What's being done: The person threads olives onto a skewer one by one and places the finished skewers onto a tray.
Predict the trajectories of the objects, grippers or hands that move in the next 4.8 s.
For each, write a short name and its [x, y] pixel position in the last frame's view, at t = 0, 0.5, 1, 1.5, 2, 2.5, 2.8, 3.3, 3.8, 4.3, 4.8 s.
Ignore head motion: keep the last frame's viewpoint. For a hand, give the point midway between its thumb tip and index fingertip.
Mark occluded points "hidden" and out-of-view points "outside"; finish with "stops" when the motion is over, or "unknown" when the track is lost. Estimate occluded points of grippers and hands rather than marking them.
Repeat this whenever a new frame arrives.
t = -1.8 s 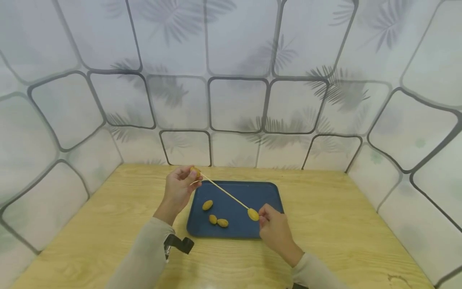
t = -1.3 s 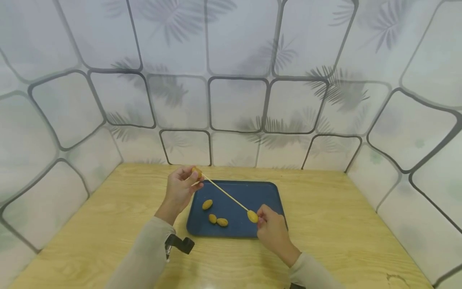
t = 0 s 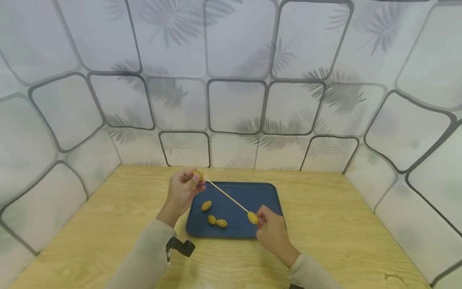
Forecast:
wooden skewer: [230, 197] [230, 198] [231, 195] [229, 190] [228, 186] [228, 187] [228, 188] [228, 190] [228, 192] [229, 193] [232, 195]
yellow olive: [253, 218] [251, 219] [253, 214] [251, 210] [250, 202] [251, 204] [250, 207] [251, 207] stops
yellow olive: [199, 174] [200, 174] [200, 172] [195, 166] [192, 164] [194, 167] [194, 167] [196, 169] [195, 169] [196, 170] [198, 173]
left hand: [200, 174] [201, 173] [200, 170] [194, 162] [191, 160] [192, 163] [193, 164] [196, 165] [196, 166] [196, 168] [198, 170]
right hand: [260, 224] [259, 225] [257, 215] [251, 205] [244, 202] [244, 206] [243, 208] [244, 210] stops

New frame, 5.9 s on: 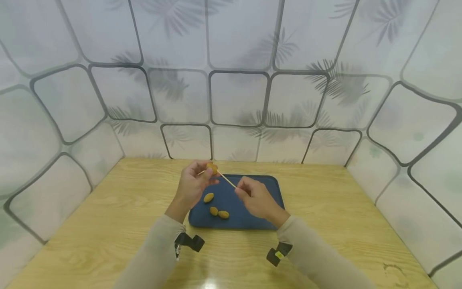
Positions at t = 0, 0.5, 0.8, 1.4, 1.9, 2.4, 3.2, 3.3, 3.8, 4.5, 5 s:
wooden skewer: [237, 188] [237, 188] [237, 187] [237, 186] [237, 184] [225, 180] [227, 183] [227, 183] [230, 179] [222, 178] [224, 181]
yellow olive: [212, 169] [214, 171] [217, 172] [217, 176] [205, 162] [190, 155] [194, 158] [194, 158] [196, 159] [188, 157] [191, 158]
left hand: [213, 167] [217, 170] [220, 172] [219, 175] [206, 158] [187, 149] [190, 151] [189, 151] [193, 152] [187, 151] [188, 151]
right hand: [237, 192] [239, 193] [242, 194] [241, 192] [242, 184] [248, 199] [240, 201] [239, 201] [245, 196] [252, 196] [251, 200]

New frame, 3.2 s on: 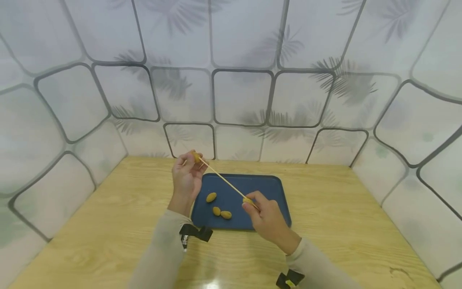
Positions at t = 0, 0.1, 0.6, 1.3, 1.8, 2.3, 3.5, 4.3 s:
right hand: [243, 202] [242, 202] [248, 197] [255, 197] [255, 200] [256, 200] [252, 201] [251, 204]

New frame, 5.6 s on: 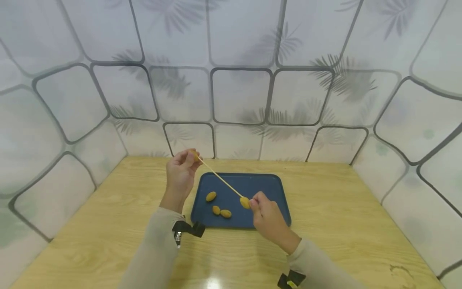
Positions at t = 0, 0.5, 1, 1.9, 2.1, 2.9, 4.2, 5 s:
wooden skewer: [225, 182] [241, 186] [240, 181] [236, 181] [235, 183] [236, 185] [226, 180] [226, 170]
yellow olive: [245, 202] [262, 210] [261, 204] [264, 204] [266, 204] [261, 209] [242, 203] [244, 194]
yellow olive: [195, 154] [155, 148] [179, 153] [198, 154] [197, 153] [199, 155] [207, 161] [217, 163]
left hand: [194, 149] [150, 140] [176, 147] [195, 150] [194, 148] [196, 151] [207, 158] [216, 160]
right hand: [250, 203] [267, 211] [266, 204] [268, 204] [270, 203] [265, 208] [248, 204] [249, 194]

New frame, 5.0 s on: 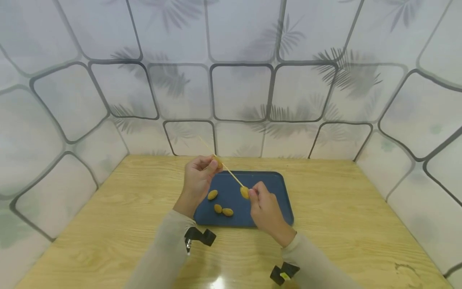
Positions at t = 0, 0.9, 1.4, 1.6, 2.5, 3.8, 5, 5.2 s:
wooden skewer: [227, 169] [220, 158] [221, 161] [218, 160] [260, 169] [264, 177] [255, 185] [256, 185]
yellow olive: [245, 193] [242, 181] [245, 179] [246, 178] [279, 186] [284, 196] [281, 203] [282, 204]
yellow olive: [217, 162] [230, 171] [236, 174] [236, 173] [269, 176] [273, 189] [270, 196] [271, 195]
yellow olive: [218, 209] [218, 209] [218, 209] [218, 209] [218, 209] [213, 192] [214, 166] [217, 163]
left hand: [217, 159] [228, 169] [235, 171] [234, 171] [223, 200] [216, 192] [216, 163] [216, 160]
right hand: [250, 193] [248, 182] [251, 178] [255, 182] [285, 192] [292, 202] [288, 206] [288, 207]

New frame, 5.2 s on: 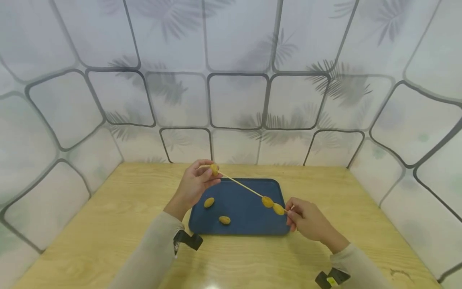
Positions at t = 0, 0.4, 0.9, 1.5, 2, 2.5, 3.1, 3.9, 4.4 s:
wooden skewer: [253, 191] [251, 192] [248, 195] [243, 194] stops
yellow olive: [279, 210] [276, 211] [271, 216] stops
yellow olive: [268, 201] [265, 203] [261, 206] stops
yellow olive: [214, 169] [212, 169] [211, 168] [209, 168] [207, 165] [207, 165] [206, 165] [207, 169] [208, 170]
right hand: [285, 213] [283, 215] [277, 220] [272, 222] [279, 221] [277, 223] stops

